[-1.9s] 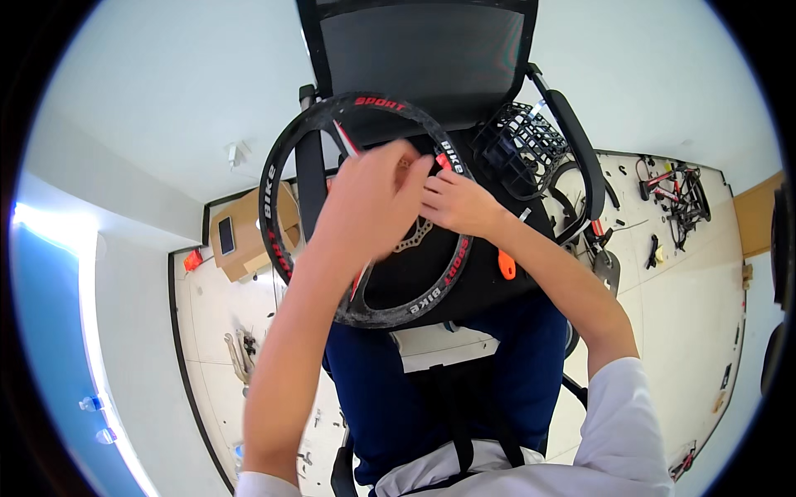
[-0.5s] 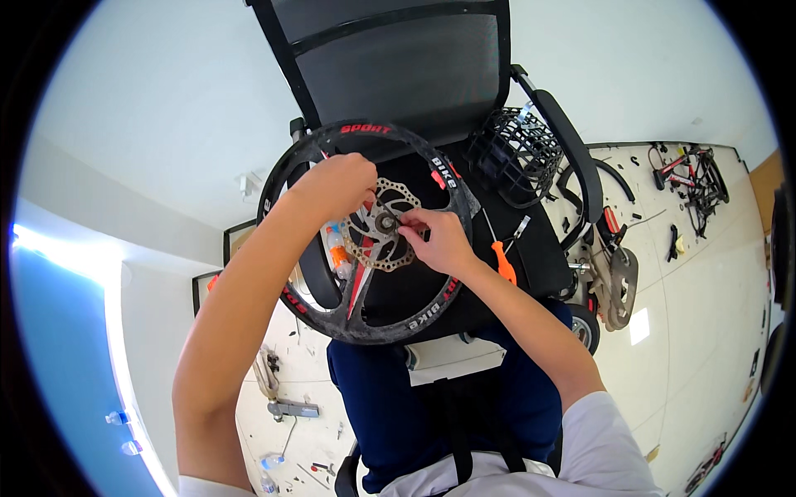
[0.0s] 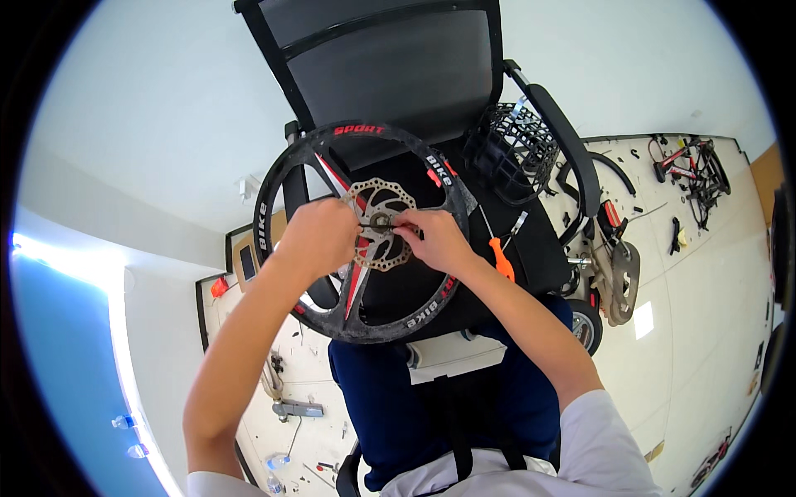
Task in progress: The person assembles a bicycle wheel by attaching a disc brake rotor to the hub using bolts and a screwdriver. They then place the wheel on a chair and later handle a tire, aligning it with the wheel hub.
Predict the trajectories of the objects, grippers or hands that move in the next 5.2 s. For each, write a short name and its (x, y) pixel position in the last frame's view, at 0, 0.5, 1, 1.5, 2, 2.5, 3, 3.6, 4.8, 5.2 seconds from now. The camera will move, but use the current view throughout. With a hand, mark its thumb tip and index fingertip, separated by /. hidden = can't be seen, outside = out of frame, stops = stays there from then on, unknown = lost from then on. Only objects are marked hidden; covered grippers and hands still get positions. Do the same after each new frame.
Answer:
black L-shaped hex key: (378, 226) (409, 264) (419, 201) (411, 174) (385, 181) (422, 213) (429, 226) (456, 366) (422, 224) (421, 226)
left hand: (353, 233)/(345, 237) (420, 273)/(418, 279) (412, 212)/(413, 207) (405, 206)/(400, 202) (392, 227)/(389, 215) (402, 278)/(402, 266) (471, 389)/(471, 374) (428, 364)/(432, 352) (414, 360)/(407, 340) (416, 360)/(410, 341)
right hand: (399, 231)/(400, 224) (409, 261)/(409, 265) (427, 205)/(424, 200) (407, 184)/(410, 181) (389, 196)/(391, 191) (423, 226)/(419, 230) (430, 229)/(424, 246) (469, 332)/(451, 352) (426, 227)/(430, 230) (421, 231)/(432, 237)

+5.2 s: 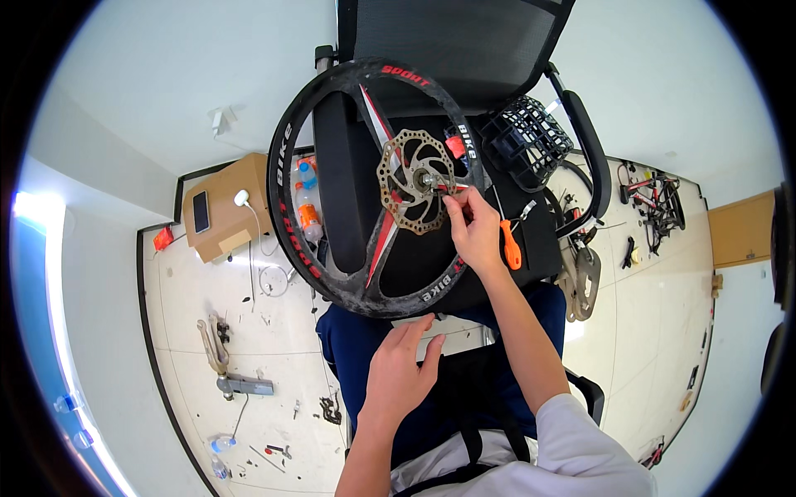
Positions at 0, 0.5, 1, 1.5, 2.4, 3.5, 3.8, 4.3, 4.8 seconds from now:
black L-shaped hex key: (448, 194) (449, 193) (449, 189) (429, 214) (446, 190) (443, 185) (439, 187) (434, 186) (423, 212)
left hand: (440, 339)/(432, 318) (447, 341)/(438, 321) (448, 339)/(439, 320) (427, 256)/(410, 233) (477, 362)/(474, 351) (473, 364)/(469, 350) (473, 363)/(468, 351) (465, 349)/(463, 336) (411, 241)/(410, 230)
right hand: (448, 199)/(457, 207) (449, 197)/(455, 214) (452, 190)/(461, 200) (442, 189)/(444, 187) (435, 199)/(438, 192) (443, 190)/(446, 186) (440, 191)/(442, 187) (433, 192)/(440, 192) (430, 186)/(430, 198)

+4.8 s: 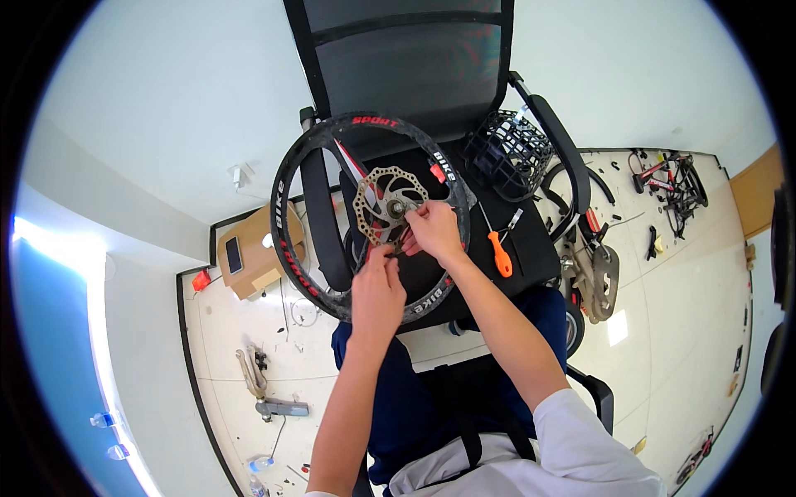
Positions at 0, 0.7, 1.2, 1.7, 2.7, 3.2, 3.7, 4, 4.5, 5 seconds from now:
black L-shaped hex key: (403, 236) (404, 202) (405, 206) (412, 213) (425, 226) (463, 269) (493, 304) (507, 300) (516, 298) (504, 299)
left hand: (391, 261)/(391, 253) (384, 183)/(390, 183) (401, 171)/(406, 165) (435, 192)/(439, 175) (447, 313)/(443, 283) (438, 357)/(434, 341) (417, 339)/(418, 334) (395, 281)/(383, 265) (413, 229)/(410, 203) (429, 250)/(428, 241)
right hand: (409, 212)/(411, 223) (411, 218)/(412, 220) (404, 215)/(408, 223) (419, 226)/(420, 228) (427, 233)/(431, 229) (452, 206)/(456, 205) (497, 283)/(494, 289) (507, 281)/(502, 285) (516, 286)/(512, 287) (502, 289)/(501, 290)

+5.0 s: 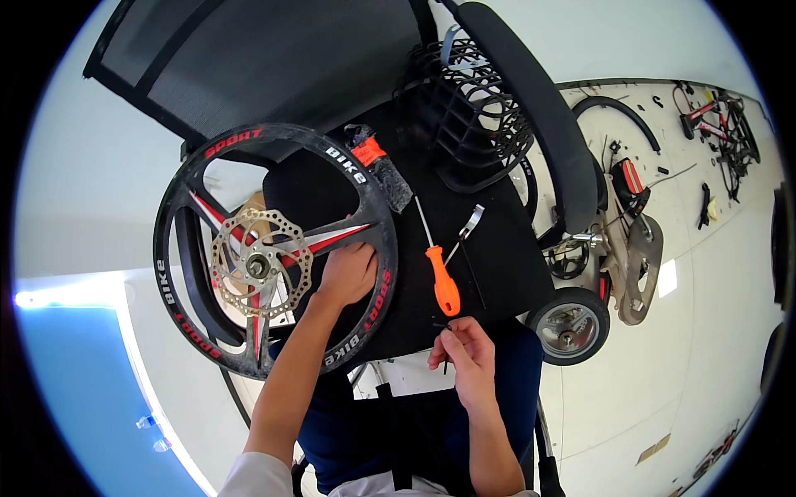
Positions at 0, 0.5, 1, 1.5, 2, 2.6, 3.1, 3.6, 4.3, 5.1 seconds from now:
black L-shaped hex key: (445, 348) (434, 337) (443, 329) (456, 340) (423, 338) (334, 380) (334, 380) (370, 369) (315, 284) (305, 268)
small rotor bolt: hidden hidden hidden hidden (413, 328) (324, 364) (321, 367) (311, 336) (297, 286) (286, 279)
left hand: (373, 259)/(374, 245) (361, 262)/(371, 245) (370, 287)/(374, 279) (407, 242)/(412, 236) (406, 336)/(407, 327) (316, 367)/(319, 362) (313, 366)/(324, 366) (284, 311)/(295, 311) (290, 330)/(300, 319) (281, 299)/(277, 280)
right hand: (444, 333)/(443, 334) (435, 338)/(434, 339) (442, 330)/(440, 327) (452, 322)/(449, 323) (419, 345)/(420, 330) (325, 379)/(328, 372) (324, 379)/(324, 370) (352, 367)/(357, 360) (303, 295)/(307, 284) (292, 282)/(299, 282)

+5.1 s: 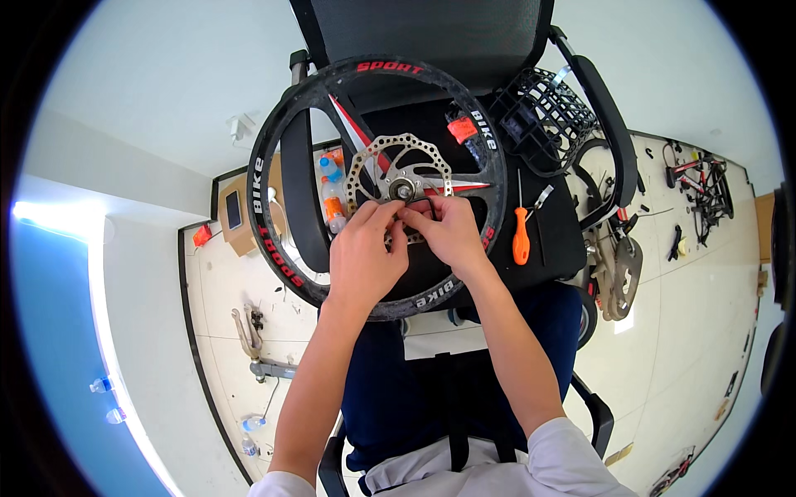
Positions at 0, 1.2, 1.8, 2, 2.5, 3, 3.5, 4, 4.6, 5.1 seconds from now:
black L-shaped hex key: (420, 203) (417, 202) (418, 201) (416, 204) (432, 200) (419, 197) (420, 200) (417, 202) (422, 193) (434, 192)
left hand: (397, 225)/(399, 205) (399, 215)/(397, 207) (402, 218)/(399, 208) (400, 219)/(398, 208) (402, 216)/(397, 207) (397, 284)/(395, 274) (412, 300)/(414, 291) (413, 311)/(415, 303) (401, 308)/(403, 301) (398, 308)/(400, 300)
right hand: (402, 213)/(405, 216) (414, 208)/(419, 206) (414, 204)/(414, 207) (411, 208)/(412, 213) (430, 202)/(429, 202) (422, 204)/(425, 200) (424, 209)/(424, 200) (422, 213)/(423, 203) (440, 207)/(426, 199) (420, 205)/(433, 197)

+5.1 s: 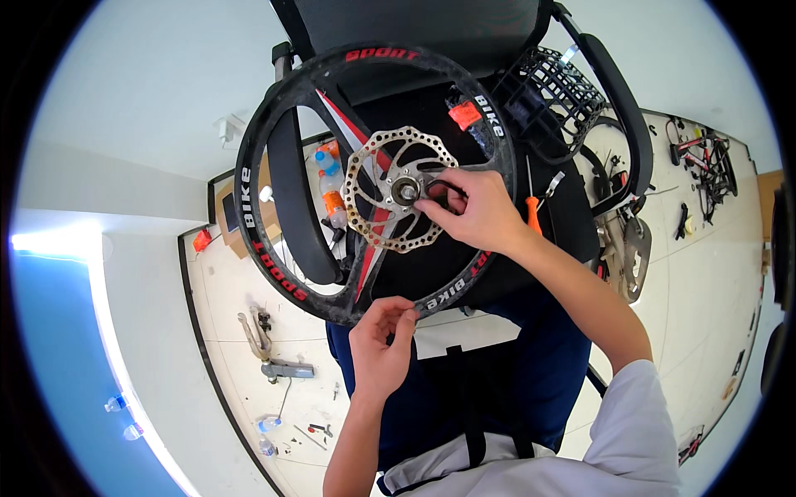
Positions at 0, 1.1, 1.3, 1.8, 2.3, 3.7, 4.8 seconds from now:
black L-shaped hex key: (440, 188) (465, 189) (464, 187) (483, 182) (429, 197) (424, 197) (417, 202)
left hand: (409, 313)/(410, 305) (389, 250)/(394, 256) stops
right hand: (425, 203)/(439, 193) (454, 193)/(455, 189) (452, 190)/(452, 188) (459, 191)/(464, 183) (432, 207)/(436, 198) (433, 212)/(443, 201) (422, 195)/(423, 217)

